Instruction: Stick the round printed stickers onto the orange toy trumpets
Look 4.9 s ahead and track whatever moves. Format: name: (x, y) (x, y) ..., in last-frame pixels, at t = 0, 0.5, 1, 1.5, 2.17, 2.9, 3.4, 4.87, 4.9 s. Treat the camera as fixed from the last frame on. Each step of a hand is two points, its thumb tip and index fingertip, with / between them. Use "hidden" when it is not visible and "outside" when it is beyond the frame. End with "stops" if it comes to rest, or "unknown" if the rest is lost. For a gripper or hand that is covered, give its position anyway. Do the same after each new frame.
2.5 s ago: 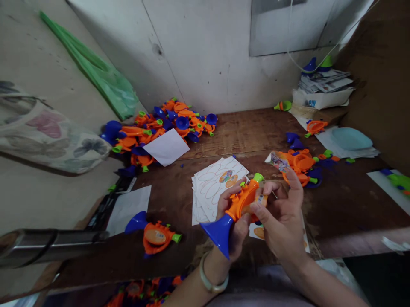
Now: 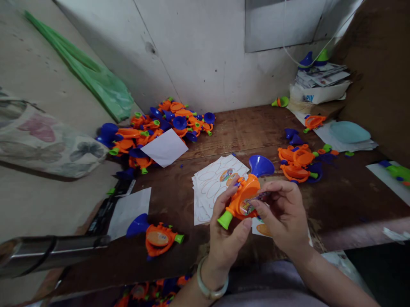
orange toy trumpet with blue bell: (244, 197) (244, 197) (243, 196) (242, 198) (223, 201) (166, 228) stops
sheet of oval stickers: (215, 182) (215, 182) (215, 182) (215, 182) (215, 182) (223, 188) (218, 200) (216, 202) (211, 200)
oval printed sticker: (253, 202) (251, 204) (250, 204) (246, 204) (230, 203) hidden hidden hidden hidden
left hand: (249, 219)/(235, 191) (247, 215)/(235, 192) (243, 209)/(236, 191) (244, 214)/(237, 197) (231, 218)/(228, 203) (207, 219)/(203, 201) (221, 198)/(213, 187) (212, 192)/(213, 186) (209, 191)/(211, 185)
right hand: (252, 202)/(265, 193) (251, 202)/(266, 195) (252, 202)/(266, 198) (253, 193)/(257, 193) (250, 190)/(268, 162) (247, 186)/(242, 174) (248, 183)/(251, 172) (244, 221)/(234, 231) (244, 227)/(236, 241)

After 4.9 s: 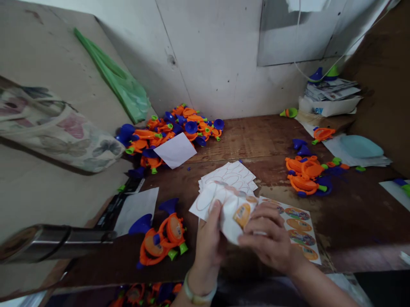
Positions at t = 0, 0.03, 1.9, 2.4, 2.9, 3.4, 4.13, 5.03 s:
orange toy trumpet with blue bell: hidden hidden (149, 156) (130, 172) (228, 232) (236, 212) stops
sheet of oval stickers: (224, 207) (218, 205) (219, 185) stops
oval printed sticker: hidden hidden hidden (241, 230) (257, 202) (249, 208) (247, 214) (246, 213)
oval printed sticker: hidden hidden hidden (245, 211) (267, 161) (270, 164) (267, 168) (275, 165)
left hand: (220, 197)/(220, 191) (218, 195)/(218, 190) (161, 156)/(158, 158) (134, 166)/(128, 167) (220, 233)/(224, 216) (236, 224)/(224, 191) (248, 230)/(234, 194) (240, 221)/(229, 197)
right hand: (251, 228)/(241, 238) (252, 235)/(244, 248) unknown

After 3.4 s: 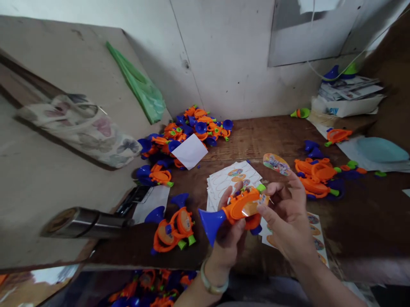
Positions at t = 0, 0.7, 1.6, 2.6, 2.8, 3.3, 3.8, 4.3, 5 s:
orange toy trumpet with blue bell: (242, 209) (244, 209) (243, 208) (249, 200) (239, 201) (241, 202) (242, 201) (241, 204) (209, 215)
oval printed sticker: (276, 164) (273, 167) (281, 165) (258, 171) (243, 195) (248, 205) (248, 205) (247, 207) (214, 218)
left hand: (241, 220)/(231, 189) (252, 226)/(240, 191) (245, 217)/(235, 194) (257, 220)/(240, 191) (241, 209)/(231, 189) (247, 220)/(234, 190) (242, 210)/(236, 192) (244, 216)/(236, 195) (199, 219)/(197, 205)
right hand: (256, 204)/(283, 172) (256, 208)/(281, 176) (260, 199)/(281, 176) (255, 206)/(265, 186) (253, 227)/(257, 196) (250, 205)/(259, 198) (248, 206)/(257, 199) (252, 196)/(254, 199) (250, 188)/(263, 167)

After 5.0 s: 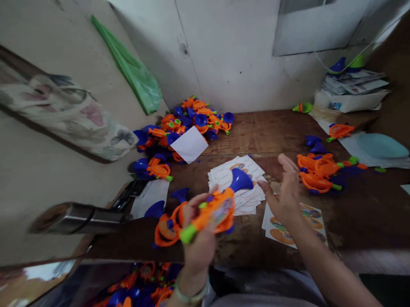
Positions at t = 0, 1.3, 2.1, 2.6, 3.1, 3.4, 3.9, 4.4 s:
sheet of oval stickers: (231, 177) (231, 177) (234, 185) (237, 188) (240, 185) (243, 186) (242, 189) (224, 232)
white paper sheet: (190, 145) (190, 145) (185, 144) (197, 169) (195, 177) (195, 180) (183, 179) (183, 180)
left hand: (204, 214)/(201, 199) (171, 219)/(163, 219) (176, 146)/(177, 148) (173, 181)/(172, 177) unknown
right hand: (257, 182)/(271, 161) (243, 183)/(243, 166) (246, 187)/(243, 173) (247, 185)/(244, 172) (253, 178)/(249, 174) (259, 179)/(254, 175) (262, 179)/(259, 174) (245, 204)/(241, 201)

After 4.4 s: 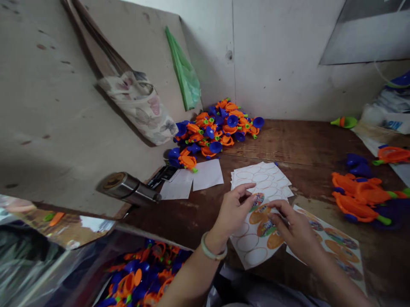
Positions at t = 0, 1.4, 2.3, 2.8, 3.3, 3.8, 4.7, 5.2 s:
orange toy trumpet with blue bell: (186, 160) (186, 160) (186, 160) (186, 160) (186, 160) (186, 160) (192, 158) (283, 221)
sheet of oval stickers: (258, 232) (273, 225) (276, 227) (289, 220) (298, 218) (298, 219) (276, 182) (276, 182)
oval printed sticker: hidden hidden hidden hidden (299, 209) (296, 206) (284, 205) (310, 161)
oval printed sticker: hidden (277, 219) (288, 207) (306, 205) (314, 192) (304, 193) (287, 195) (335, 164)
left hand: (261, 199)/(259, 186) (274, 202)/(275, 188) (274, 200)/(278, 187) (298, 197)/(297, 188) (295, 193)/(293, 184) (280, 183)/(283, 177) (205, 165)/(196, 153) (287, 247)/(280, 199)
right hand: (271, 211)/(266, 207) (289, 234)/(274, 239) (288, 220)/(280, 215) (298, 215)/(292, 212) (302, 209)/(298, 209) (302, 222)/(293, 222) (296, 229)/(298, 217) (291, 191)/(334, 167)

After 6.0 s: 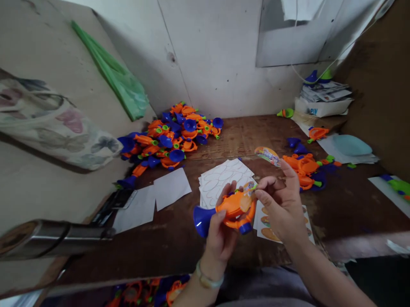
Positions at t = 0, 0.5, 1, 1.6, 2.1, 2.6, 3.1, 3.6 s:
orange toy trumpet with blue bell: (233, 210) (231, 207) (234, 204) (235, 206) (233, 208) (241, 194) (237, 210) (234, 206)
oval printed sticker: (247, 198) (239, 210) (241, 209) (241, 209) (241, 211) (244, 200) hidden hidden
oval printed sticker: (268, 155) (265, 160) (271, 160) (273, 160) (264, 158) (266, 155) (240, 199) (241, 208)
left hand: (225, 207)/(227, 188) (239, 229)/(227, 195) (242, 225)/(231, 193) (239, 216)/(233, 195) (238, 220)/(230, 200) (237, 219)/(229, 190) (237, 214)/(228, 188) (247, 229)/(230, 193)
right hand: (254, 191)/(278, 161) (248, 202)/(274, 169) (251, 202)/(280, 172) (253, 200)/(280, 173) (248, 196)/(261, 175) (255, 186)/(276, 159) (248, 224)/(246, 195) (243, 199)/(251, 198)

